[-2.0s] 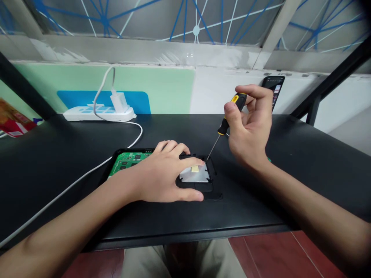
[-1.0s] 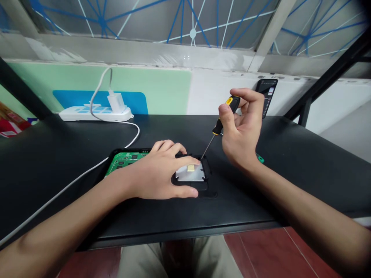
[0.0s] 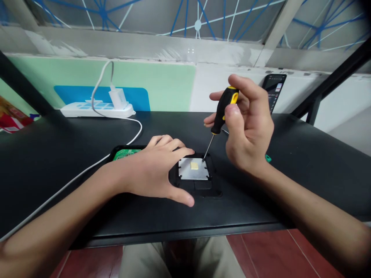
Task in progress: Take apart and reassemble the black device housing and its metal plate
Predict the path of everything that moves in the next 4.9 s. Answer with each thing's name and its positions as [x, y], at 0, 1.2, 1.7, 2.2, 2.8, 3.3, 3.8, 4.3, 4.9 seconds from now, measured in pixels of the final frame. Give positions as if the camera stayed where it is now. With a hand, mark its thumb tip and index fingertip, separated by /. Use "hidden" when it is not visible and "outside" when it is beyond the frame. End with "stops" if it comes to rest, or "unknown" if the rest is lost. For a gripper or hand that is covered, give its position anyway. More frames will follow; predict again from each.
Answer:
left hand: [192, 203]/[197, 156] [184, 206]/[193, 152] [186, 206]/[194, 153] [187, 206]/[193, 153] [187, 205]/[192, 150] [187, 205]/[188, 147] [185, 204]/[186, 150] [185, 204]/[188, 151] [186, 204]/[189, 151]
right hand: [230, 108]/[230, 79] [224, 113]/[231, 78] [239, 107]/[234, 84] [227, 109]/[233, 80] [236, 108]/[235, 73] [230, 110]/[226, 88] [223, 112]/[228, 82] [241, 106]/[230, 80] [236, 107]/[228, 83]

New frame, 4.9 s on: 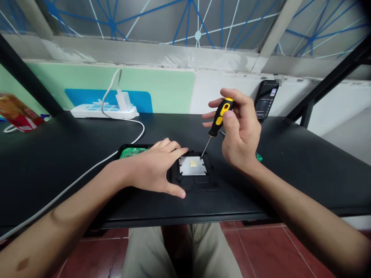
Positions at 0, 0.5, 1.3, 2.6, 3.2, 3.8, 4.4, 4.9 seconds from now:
black and yellow screwdriver: [215, 128] [215, 128] [214, 128] [214, 129] [214, 129] [213, 131] [213, 117] [200, 126]
left hand: [185, 196]/[189, 150] [185, 196]/[189, 151] [184, 195]/[188, 150] [185, 195]/[189, 151] [185, 195]/[189, 151] [184, 195]/[190, 151] [183, 149]/[180, 134] [171, 134]/[171, 129]
right hand: [227, 113]/[220, 93] [230, 111]/[221, 91] [223, 112]/[218, 95] [226, 110]/[219, 93] [219, 111]/[217, 94] [215, 113]/[215, 96] [221, 111]/[232, 91] [203, 121]/[213, 106]

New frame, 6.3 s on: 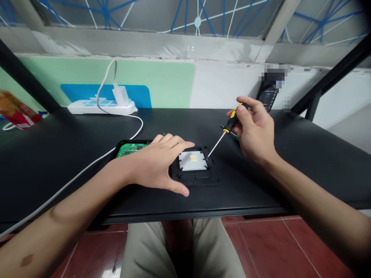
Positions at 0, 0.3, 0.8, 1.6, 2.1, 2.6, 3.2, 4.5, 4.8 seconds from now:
black and yellow screwdriver: [229, 126] [226, 128] [224, 130] [225, 129] [225, 129] [227, 129] [227, 129] [219, 125] [218, 125]
left hand: [188, 195]/[194, 146] [189, 195]/[196, 146] [188, 195]/[195, 146] [188, 194]/[195, 147] [189, 195]/[195, 147] [188, 194]/[195, 147] [187, 194]/[195, 147] [183, 152]/[182, 152] [183, 152]/[182, 151]
right hand: [237, 105]/[235, 99] [230, 107]/[229, 103] [226, 110]/[225, 106] [228, 109]/[227, 104] [228, 110]/[226, 104] [231, 107]/[229, 104] [234, 107]/[231, 102] [233, 106]/[235, 106] [232, 107]/[234, 107]

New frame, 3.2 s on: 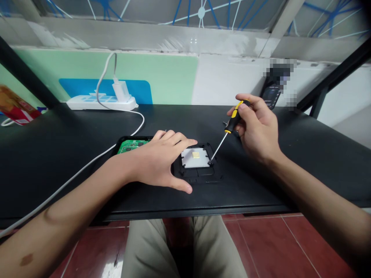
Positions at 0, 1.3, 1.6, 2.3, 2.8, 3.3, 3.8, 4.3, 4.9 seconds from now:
black and yellow screwdriver: [231, 126] [222, 121] [222, 122] [221, 122] [220, 122] [221, 121] [236, 121] [235, 124] [235, 124]
left hand: [190, 192]/[198, 144] [186, 149]/[184, 149] [185, 149]/[185, 147] [183, 151]/[182, 151] [181, 152]/[180, 152] [181, 149]/[180, 151] [191, 176]/[186, 148] [185, 194]/[191, 145] [185, 193]/[191, 144]
right hand: [240, 102]/[235, 97] [238, 102]/[240, 101] [238, 102]/[239, 102] [236, 103]/[238, 101] [236, 103]/[239, 101] [235, 105]/[241, 97] [244, 100]/[252, 82] [241, 108]/[250, 79] [240, 106]/[248, 82]

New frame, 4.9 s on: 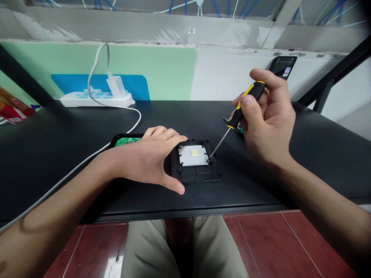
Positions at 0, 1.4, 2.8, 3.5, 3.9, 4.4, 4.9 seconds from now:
right hand: [240, 100]/[249, 72] [251, 111]/[271, 63] [254, 99]/[257, 72] [228, 113]/[259, 75] [251, 105]/[258, 69] [272, 96]/[264, 69] [241, 106]/[258, 70]

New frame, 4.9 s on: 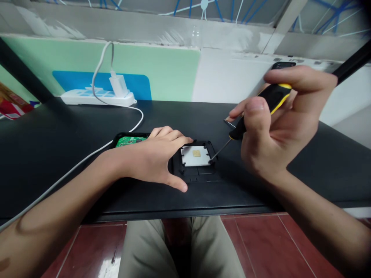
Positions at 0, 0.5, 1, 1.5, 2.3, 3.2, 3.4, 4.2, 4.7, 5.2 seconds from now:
right hand: [248, 107]/[266, 73] [231, 118]/[264, 72] [234, 113]/[265, 67] [250, 116]/[270, 65] [245, 114]/[276, 65] [240, 118]/[267, 74] [255, 113]/[266, 71] [261, 113]/[268, 72] [265, 117]/[267, 68] [240, 119]/[262, 74]

